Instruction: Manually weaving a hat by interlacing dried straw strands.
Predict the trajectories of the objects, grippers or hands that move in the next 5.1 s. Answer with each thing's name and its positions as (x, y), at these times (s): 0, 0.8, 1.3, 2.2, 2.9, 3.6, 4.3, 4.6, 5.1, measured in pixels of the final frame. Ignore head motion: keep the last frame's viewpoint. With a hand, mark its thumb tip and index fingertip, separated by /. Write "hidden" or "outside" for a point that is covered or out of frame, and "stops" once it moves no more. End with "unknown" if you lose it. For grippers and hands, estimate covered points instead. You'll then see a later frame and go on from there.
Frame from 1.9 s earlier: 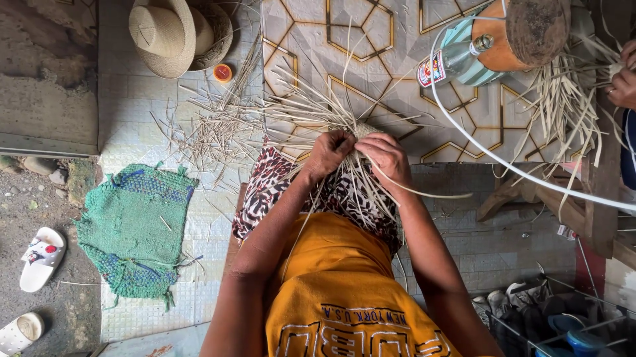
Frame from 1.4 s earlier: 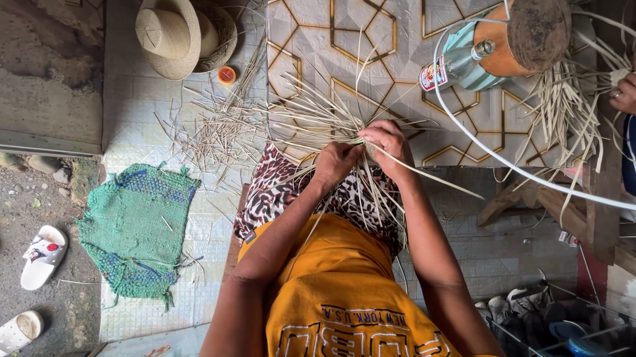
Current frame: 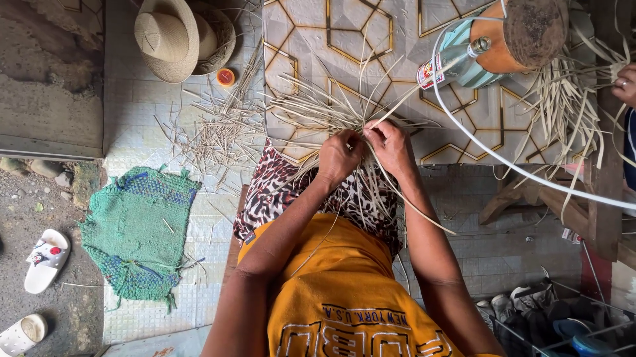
left hand: (361, 144)/(359, 142) (358, 133)/(355, 141) (362, 142)/(360, 142) (357, 143)/(360, 142) (358, 149)/(361, 151) (356, 131)/(357, 148) (348, 166)/(352, 148) (351, 164)/(355, 148) (353, 163)/(353, 156)
right hand: (365, 133)/(366, 128) (364, 147)/(361, 144) (375, 134)/(369, 128) (366, 137)/(366, 136) (371, 168)/(364, 168) (376, 154)/(394, 127) (384, 147)/(389, 131) (379, 136)/(366, 138) (340, 180)/(371, 124)

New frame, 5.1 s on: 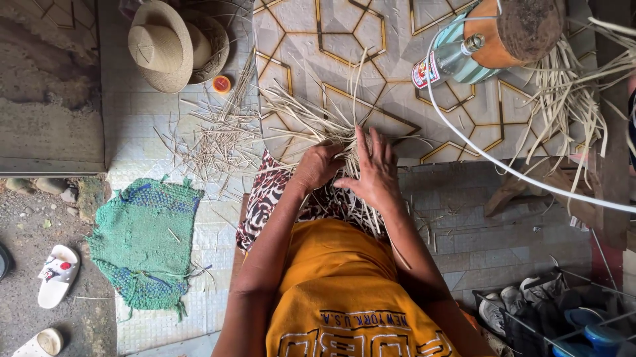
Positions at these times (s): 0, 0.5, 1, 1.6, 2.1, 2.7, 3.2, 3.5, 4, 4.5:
partly woven small straw hat with loose strands: (352, 151) (354, 145) (353, 147) (353, 144) (355, 146) (353, 143) (353, 146) (354, 146) (339, 138) (337, 144)
left hand: (345, 163)/(345, 156) (313, 152)/(323, 139) (213, 135)/(197, 85) (342, 148)/(337, 129) (345, 127)/(349, 123) (350, 135)/(346, 135) (347, 145)/(344, 136) (357, 131)/(346, 149) (324, 115)/(325, 141) (328, 123)/(323, 146)
right hand: (332, 182)/(360, 124) (347, 161)/(370, 125) (347, 161)/(370, 128) (349, 166)/(366, 131) (349, 167)/(368, 132) (351, 169)/(366, 134) (349, 170)/(362, 134) (351, 169)/(362, 134) (348, 180)/(354, 173) (358, 181)/(365, 190)

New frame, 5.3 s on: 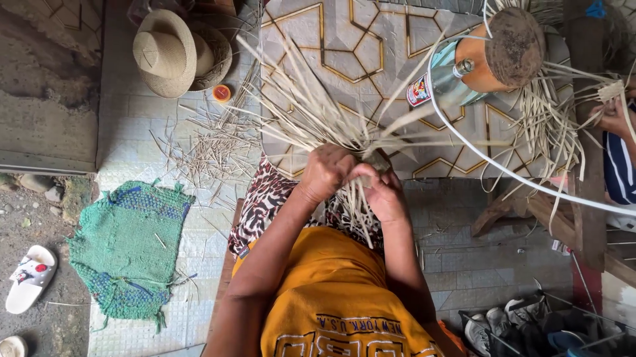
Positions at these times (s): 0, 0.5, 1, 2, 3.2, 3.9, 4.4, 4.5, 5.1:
partly woven small straw hat with loose strands: (368, 158) (377, 168) (373, 146) (356, 144) (351, 151) (355, 155) (353, 154) (353, 155) (350, 159)
left hand: (364, 171)/(348, 170) (337, 172)/(343, 167) (257, 125)/(250, 114) (339, 148)/(337, 147) (341, 161)/(345, 156) (335, 159)/(341, 157) (330, 158)/(335, 153) (330, 158)/(335, 153) (311, 141)/(317, 137)
right hand: (374, 176)/(369, 163) (395, 169)/(388, 165) (391, 147)/(370, 145) (353, 163)/(382, 136) (350, 169)/(353, 139) (361, 169)/(372, 145) (354, 172)/(370, 147) (353, 174)/(368, 150) (347, 172)/(364, 147)

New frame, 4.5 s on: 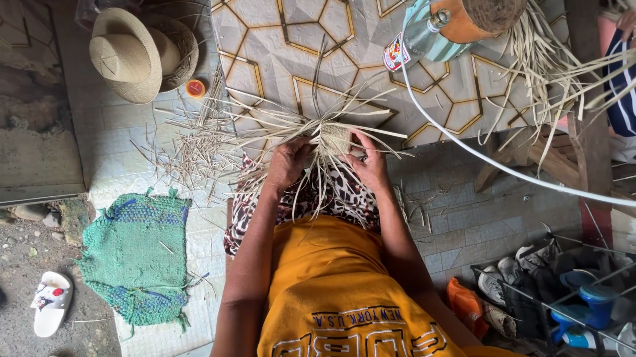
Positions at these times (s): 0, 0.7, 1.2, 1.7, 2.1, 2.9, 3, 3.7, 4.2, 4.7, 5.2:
left hand: (308, 148)/(313, 142) (277, 139)/(284, 133) (341, 313)/(371, 287) outside (331, 162)/(332, 159) (319, 146)/(322, 142) (318, 147)/(322, 144) (316, 151)/(320, 147) stops
right hand: (336, 160)/(347, 133) (332, 157)/(345, 128) (332, 161)/(348, 130) (327, 158)/(344, 128) (331, 155)/(343, 131) (335, 153)/(341, 134) (334, 155)/(341, 136) (340, 146)/(339, 137) (321, 156)/(326, 142) (325, 156)/(328, 147) (329, 150)/(329, 138)

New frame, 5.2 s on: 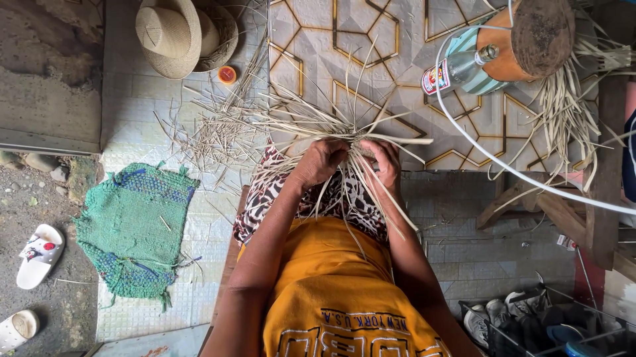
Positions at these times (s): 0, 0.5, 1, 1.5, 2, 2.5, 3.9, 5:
right hand: (358, 156)/(362, 144) (367, 152)/(358, 152) (370, 149)/(356, 147) (366, 152)/(356, 151) (360, 158)/(355, 149) (356, 154)/(354, 150) (364, 150)/(362, 149) (362, 158)/(359, 158)

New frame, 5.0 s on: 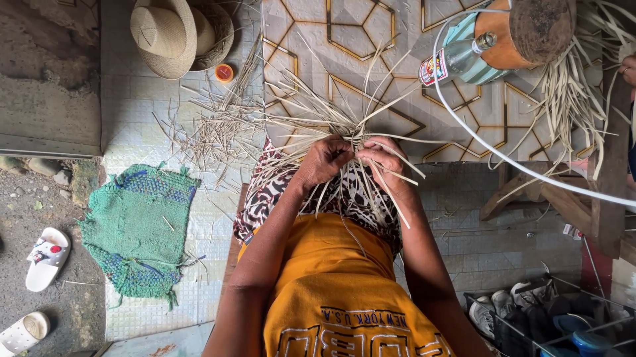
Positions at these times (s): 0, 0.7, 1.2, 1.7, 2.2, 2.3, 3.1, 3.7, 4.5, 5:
partly woven small straw hat with loose strands: (360, 148) (360, 148) (361, 147) (363, 148) (360, 145) (362, 142) (368, 139) (374, 143) (367, 137) (363, 132)
left hand: (351, 155)/(353, 155) (352, 152)/(351, 156) (355, 154)/(350, 157) (356, 157)/(354, 157) (353, 156)/(355, 157) (353, 156)/(355, 157) (359, 152)/(359, 150) (363, 148)/(366, 154) stops
right hand: (361, 155)/(357, 155) (361, 156)/(356, 157) (369, 162)/(362, 162) (367, 165)/(363, 158) (365, 158)/(365, 160) (366, 156)/(368, 161) (369, 158)/(368, 158) (373, 158)/(371, 160) (370, 148)/(366, 134) (360, 135)/(361, 136)

